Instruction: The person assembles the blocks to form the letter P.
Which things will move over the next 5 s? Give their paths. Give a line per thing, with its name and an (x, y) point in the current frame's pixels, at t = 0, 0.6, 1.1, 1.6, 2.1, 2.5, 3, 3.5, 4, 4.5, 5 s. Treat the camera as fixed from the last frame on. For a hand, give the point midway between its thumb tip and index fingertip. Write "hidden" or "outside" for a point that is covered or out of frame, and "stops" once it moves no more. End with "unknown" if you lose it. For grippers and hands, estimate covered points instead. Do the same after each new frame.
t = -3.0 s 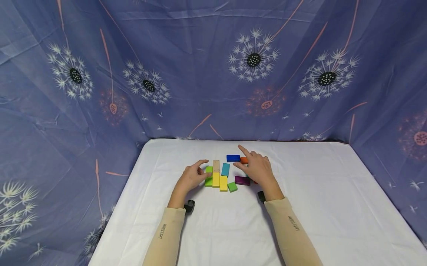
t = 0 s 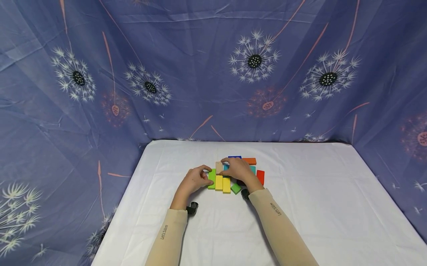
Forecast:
natural wood block: (219, 168) (219, 161) (217, 159) (213, 160) stops
right hand: (219, 169) (219, 163) (217, 160) (213, 162) (213, 164) (213, 165) (214, 161) (217, 158) (223, 165) (224, 170) (222, 177)

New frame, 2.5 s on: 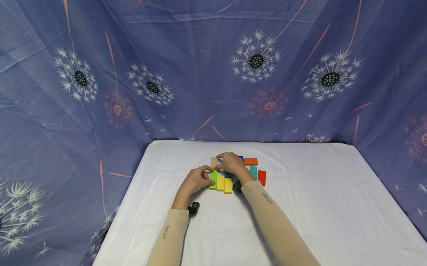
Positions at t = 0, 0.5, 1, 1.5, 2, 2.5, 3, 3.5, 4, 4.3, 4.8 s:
yellow block: (220, 183) (220, 183) (220, 183) (220, 183) (220, 183) (220, 183) (220, 183) (220, 183) (221, 183) (221, 181) (224, 166)
right hand: (215, 165) (216, 161) (219, 158) (224, 165) (225, 170) (224, 177) (221, 182) (221, 185) (221, 185) (221, 184) (225, 168)

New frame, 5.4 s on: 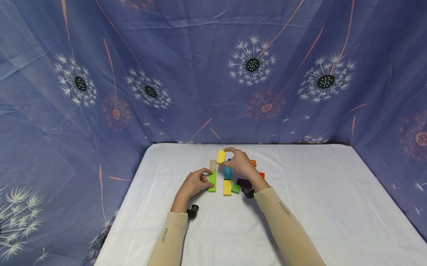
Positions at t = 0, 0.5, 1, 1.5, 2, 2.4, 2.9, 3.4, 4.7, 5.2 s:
right hand: (222, 158) (221, 152) (219, 152) (218, 152) (217, 154) (216, 154) (214, 154) (215, 154) (227, 161) (229, 170)

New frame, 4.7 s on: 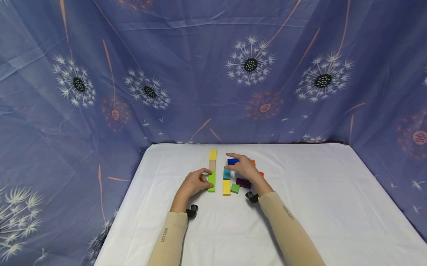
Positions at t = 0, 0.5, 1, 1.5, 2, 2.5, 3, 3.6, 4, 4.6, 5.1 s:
light blue block: (227, 174) (227, 174) (227, 174) (227, 173) (227, 173) (227, 174) (228, 174) (226, 173) (223, 176) (216, 186) (213, 193)
right hand: (226, 161) (228, 170) (229, 173) (229, 174) (229, 173) (228, 176) (230, 175) (228, 175) (225, 178) (218, 188) (214, 195)

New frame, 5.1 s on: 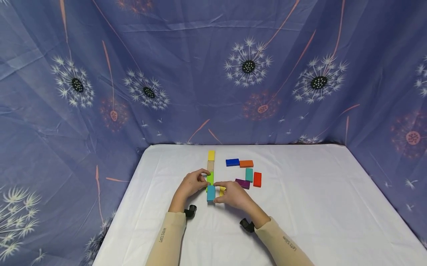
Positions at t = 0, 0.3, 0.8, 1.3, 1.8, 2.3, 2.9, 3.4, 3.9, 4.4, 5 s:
right hand: (213, 195) (212, 198) (212, 201) (212, 201) (214, 196) (221, 189) (224, 192) (225, 192) (225, 192) (222, 188) (220, 196)

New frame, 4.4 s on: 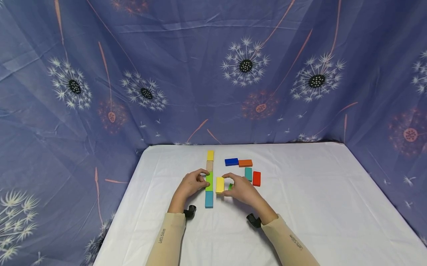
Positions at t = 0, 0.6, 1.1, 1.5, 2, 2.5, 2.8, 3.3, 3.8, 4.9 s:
yellow block: (220, 185) (218, 193) (214, 200) (212, 205) (211, 211) (210, 213) (210, 215) stops
right hand: (221, 188) (219, 196) (215, 203) (214, 207) (213, 213) (213, 217) (212, 219) (212, 220) (211, 221) (213, 201)

